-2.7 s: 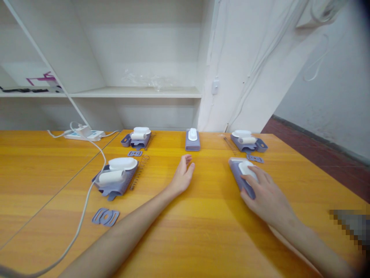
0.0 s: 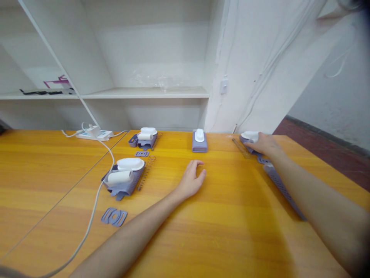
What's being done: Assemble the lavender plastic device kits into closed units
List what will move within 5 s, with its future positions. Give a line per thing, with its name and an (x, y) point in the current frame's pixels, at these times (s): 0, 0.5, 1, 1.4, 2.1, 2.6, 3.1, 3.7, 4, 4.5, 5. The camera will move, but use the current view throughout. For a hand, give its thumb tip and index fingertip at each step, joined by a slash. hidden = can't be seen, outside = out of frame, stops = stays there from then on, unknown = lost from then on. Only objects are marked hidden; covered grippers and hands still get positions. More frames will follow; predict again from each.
white cylindrical roller: hidden (234, 145) hidden hidden hidden (181, 161) stops
white oval lid: (250, 135) (250, 135) (250, 135) (247, 134) (247, 136) (212, 184) (208, 176) (193, 163) stops
lavender housing with keyhole slots: (249, 144) (249, 144) (249, 144) (249, 144) (249, 144) (249, 144) (251, 142) (245, 137) (222, 164) (216, 169) (214, 171)
left hand: (205, 171)/(205, 165) (201, 166)/(200, 161) (208, 174)/(210, 169) (207, 176)/(207, 167) (194, 171)/(196, 160) (203, 173)/(202, 161) (216, 187)/(213, 179) (197, 173)/(200, 164) stops
right hand: (245, 141)/(257, 137) (227, 148)/(232, 130) (217, 157)/(212, 141) (242, 137)/(244, 128) (243, 137)/(250, 135) (205, 162)/(204, 160) (248, 145)/(255, 142) (242, 148)/(255, 144) (223, 173)/(230, 168) (220, 187)/(217, 175) (217, 186)/(211, 170)

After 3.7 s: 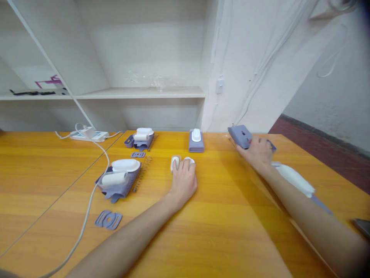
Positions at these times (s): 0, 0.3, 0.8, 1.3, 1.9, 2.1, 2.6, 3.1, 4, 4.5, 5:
lavender housing with keyhole slots: (240, 137) (217, 164) (210, 170) (209, 171) (210, 174) (211, 174) (208, 173) stops
left hand: (193, 174)/(196, 164) (192, 173)/(195, 164) (190, 174)/(195, 165) (192, 172)/(195, 164) (189, 164)/(186, 162) (190, 162)/(185, 162) (189, 161)/(183, 160) (181, 156)/(177, 157) (181, 157)/(179, 159) stops
right hand: (238, 147)/(250, 143) (219, 173)/(226, 168) (215, 187)/(212, 175) (213, 186)/(206, 170) (213, 187)/(209, 171) (212, 188)/(208, 170) stops

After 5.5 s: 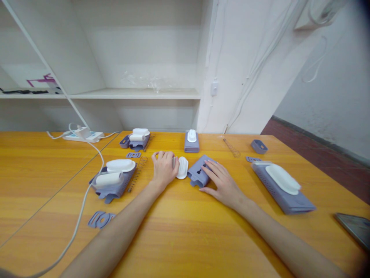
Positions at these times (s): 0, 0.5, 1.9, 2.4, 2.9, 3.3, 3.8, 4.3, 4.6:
white cylindrical roller: (173, 161) hidden (188, 169) (187, 168) (188, 167) (191, 168) (190, 164) (198, 163) (207, 161)
lavender housing with keyhole slots: (201, 171) (200, 172) (198, 176) (197, 175) (198, 175) (197, 175) (193, 174) (195, 172) (197, 172)
left hand: (177, 159)/(176, 159) (176, 159)/(175, 157) (192, 166)/(193, 161) (191, 169)/(191, 165) (193, 175)/(190, 167) (196, 174)/(189, 160) (195, 173)/(192, 160) (203, 180)/(194, 161) (203, 181)/(195, 163)
right hand: (203, 188)/(202, 168) (205, 191)/(200, 170) (196, 190)/(193, 174) (195, 190)/(194, 172) (196, 191)/(194, 169) (197, 189)/(198, 165) (188, 168)/(191, 168) (196, 167)/(197, 166) (205, 164)/(206, 160)

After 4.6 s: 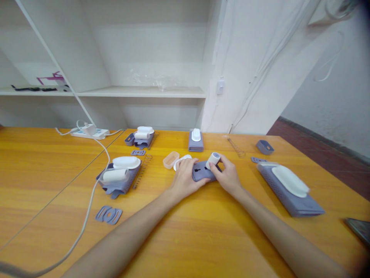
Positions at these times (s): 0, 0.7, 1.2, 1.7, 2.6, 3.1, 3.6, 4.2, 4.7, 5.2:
white cylindrical roller: (213, 161) (210, 161) (211, 159) (212, 160) (213, 159) (221, 157) (222, 159) (219, 158) stops
lavender housing with keyhole slots: (202, 171) (202, 171) (202, 171) (202, 171) (204, 168) (204, 169) (206, 169) (204, 162) stops
left hand: (209, 180)/(201, 162) (208, 179)/(204, 167) (207, 179)/(204, 166) (207, 178)/(204, 166) (207, 179)/(197, 158) (208, 180)/(202, 161) (207, 180)/(200, 160) (205, 174)/(197, 157) stops
right hand: (210, 163)/(211, 160) (207, 166)/(210, 158) (207, 164)/(210, 157) (209, 165)/(211, 157) (211, 164)/(213, 160) (217, 161)/(224, 148) (220, 160)/(222, 152) (219, 159)/(217, 155) (211, 166)/(218, 152) (210, 167)/(216, 151)

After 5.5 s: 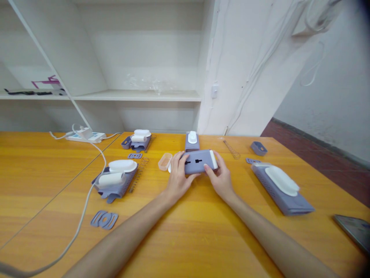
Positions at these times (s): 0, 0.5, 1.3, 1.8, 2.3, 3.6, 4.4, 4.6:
white cylindrical roller: (213, 160) (212, 157) (213, 157) (209, 153) (193, 148) (211, 165) (214, 167) (213, 167)
lavender housing with keyhole slots: (198, 162) (199, 162) (199, 163) (196, 162) (190, 162) (198, 171) stops
left hand: (198, 173)/(190, 155) (198, 173)/(192, 157) (197, 173)/(190, 156) (199, 174)/(187, 153) (195, 172)/(184, 153) (200, 174)/(193, 162) (187, 163)/(180, 151) (186, 163)/(177, 152)
right hand: (208, 165)/(214, 152) (213, 160)/(209, 163) (214, 161)/(212, 161) (220, 160)/(218, 158) (210, 164)/(206, 161) stops

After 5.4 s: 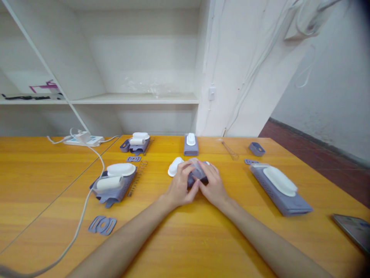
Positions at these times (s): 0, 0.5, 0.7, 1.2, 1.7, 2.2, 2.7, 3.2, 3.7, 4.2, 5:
clear plastic cap: (197, 168) (207, 161) (211, 161) (211, 162) (212, 163) (210, 165) (210, 163) (212, 164) (212, 165) (212, 167) hidden
right hand: (196, 178)/(196, 161) (214, 165)/(212, 154) (216, 165)/(215, 156) (208, 165)/(214, 161) (209, 165)/(213, 154) (208, 164)/(206, 165) (211, 162)/(209, 156) (208, 164)/(209, 159) (206, 167)/(207, 159) (204, 171)/(208, 159) unknown

